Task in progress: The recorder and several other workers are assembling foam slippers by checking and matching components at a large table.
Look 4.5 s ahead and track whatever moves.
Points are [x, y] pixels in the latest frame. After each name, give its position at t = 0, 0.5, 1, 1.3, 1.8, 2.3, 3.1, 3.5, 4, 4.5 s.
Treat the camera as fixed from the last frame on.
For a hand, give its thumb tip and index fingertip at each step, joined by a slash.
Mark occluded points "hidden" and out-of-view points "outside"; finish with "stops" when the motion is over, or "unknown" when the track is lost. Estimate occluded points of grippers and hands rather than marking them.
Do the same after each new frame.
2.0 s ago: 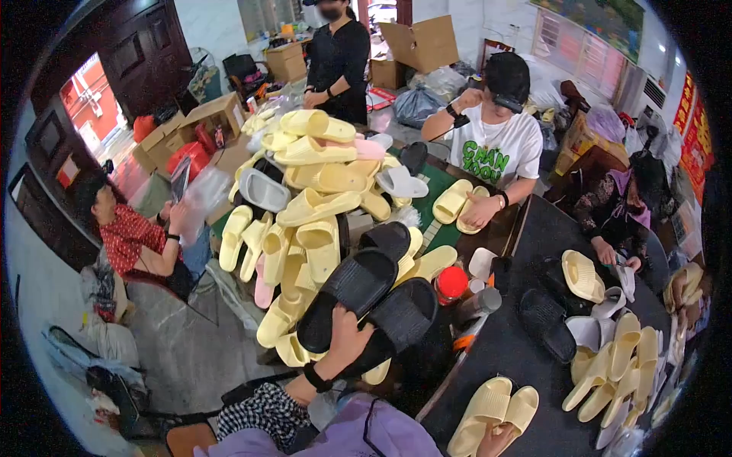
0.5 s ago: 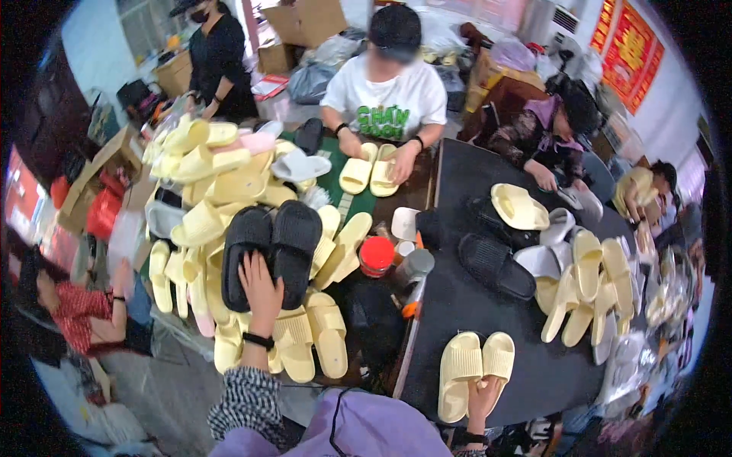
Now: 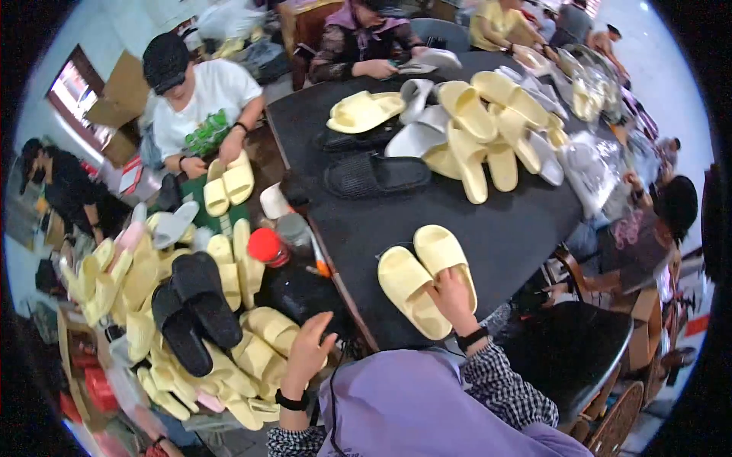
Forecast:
pair of pale yellow slippers: [427, 279] [408, 292] [403, 293] [402, 294] [405, 294] [396, 300] [390, 302] stops
left hand: [334, 335]/[329, 315] [380, 317]/[369, 284] [375, 317]/[358, 285] [375, 316]/[358, 285] [377, 317]/[357, 287] [363, 316]/[350, 286] [361, 314]/[351, 290] [399, 346]/[404, 331] [346, 349]/[353, 340] [338, 343]/[343, 329]
right hand: [430, 285]/[440, 276] [404, 295]/[418, 283] [470, 292]/[463, 287] [589, 267]/[591, 252] [439, 290]/[451, 266] [433, 304]/[443, 286] [458, 284]/[462, 267] [406, 337]/[393, 336] [474, 309]/[460, 307] [470, 300]/[468, 296]

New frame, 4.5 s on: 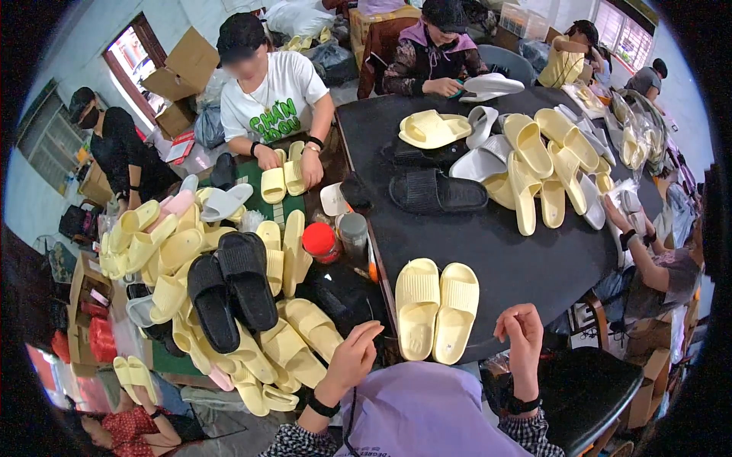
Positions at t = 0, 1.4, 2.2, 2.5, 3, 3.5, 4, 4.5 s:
thin clear plastic tie: hidden hidden [441, 315] [447, 261] [430, 257] [425, 257] [438, 263] [436, 275]
left hand: [372, 342]/[380, 329] [443, 338]/[429, 298] [439, 315]/[424, 307] [441, 316]/[425, 310] [442, 315]/[427, 309] [442, 314]/[427, 309] [436, 320]/[429, 312] [414, 301]/[414, 294]
right hand: [508, 317]/[507, 312] [437, 309]/[441, 306] [453, 320]/[452, 313] [451, 259]/[453, 255] [437, 255]/[438, 254] [429, 256]/[428, 255] [443, 259]/[441, 256] [456, 264]/[453, 263]

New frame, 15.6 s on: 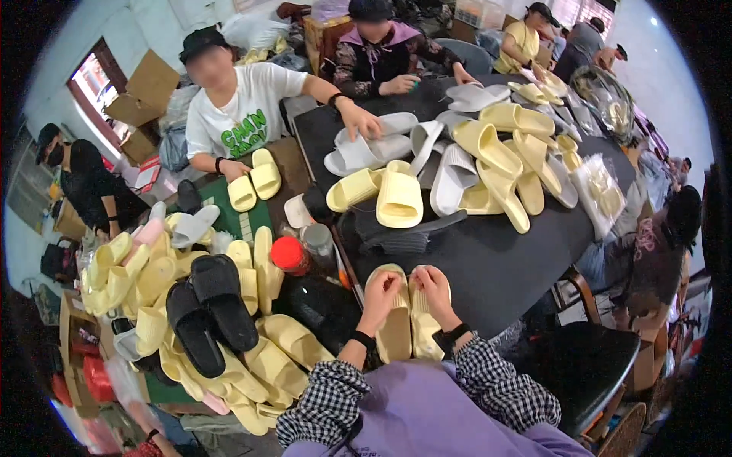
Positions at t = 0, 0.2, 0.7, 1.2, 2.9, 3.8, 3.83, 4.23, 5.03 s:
pair of pale yellow slippers: [409, 314] [412, 316] [410, 316] [410, 315] [414, 312] [415, 310] [415, 310] [412, 314] [303, 337]
pair of black slippers: [400, 231] [400, 231] [400, 231] [400, 231] [400, 231] [400, 231] [400, 231] [400, 231] [418, 238]
thin clear plastic tie: [407, 278] [409, 280] [411, 282] [412, 281] [425, 269] hidden hidden hidden hidden
left hand: [398, 280]/[397, 280] [401, 281]/[399, 282] [401, 283]/[400, 283] [403, 281]/[400, 282] [402, 280]/[402, 273] [327, 311]/[301, 293] [303, 300]/[267, 284] [407, 353]/[409, 334] [322, 364]/[303, 350]
right hand: [419, 268]/[414, 278] [422, 269]/[417, 279] [426, 271]/[420, 280] [429, 268]/[424, 278] [457, 251]/[449, 253] [526, 263]/[520, 262] [516, 265]/[510, 265] [446, 299]/[456, 283] [405, 260]/[413, 247]

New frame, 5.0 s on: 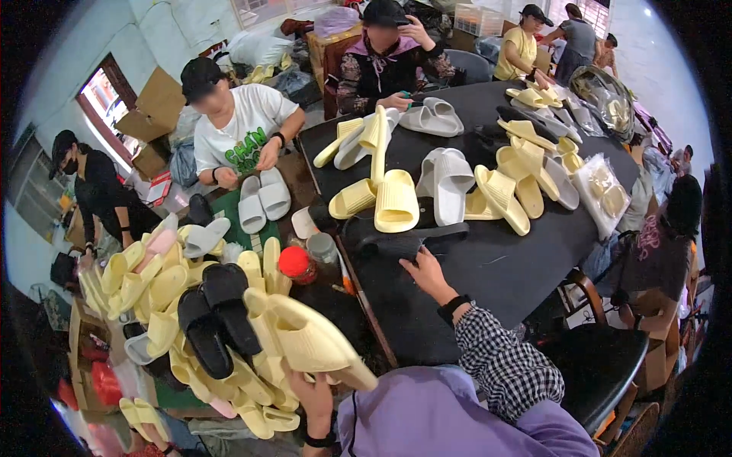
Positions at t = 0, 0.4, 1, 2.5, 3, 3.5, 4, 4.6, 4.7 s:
pair of pale yellow slippers: [302, 338] [281, 376] [287, 379] [285, 388] [234, 449] [188, 406] hidden hidden hidden
pair of black slippers: [403, 240] [422, 317] [410, 295] [416, 311] [426, 301] [438, 297] [398, 301] stops
left hand: [320, 364]/[302, 351] [289, 392]/[279, 382] [294, 396]/[282, 386] [298, 410]/[288, 399] [239, 451]/[234, 451] [193, 406]/[191, 402] [183, 382]/[184, 383] [210, 340]/[209, 330] [226, 337]/[222, 325]
right hand: [400, 264]/[408, 252] [427, 320]/[442, 312] [446, 280]/[438, 262] [440, 305]/[457, 296] [449, 296]/[466, 291] [466, 296]/[478, 297] [425, 308]/[440, 315] [423, 323]/[418, 314] [434, 326]/[428, 316]

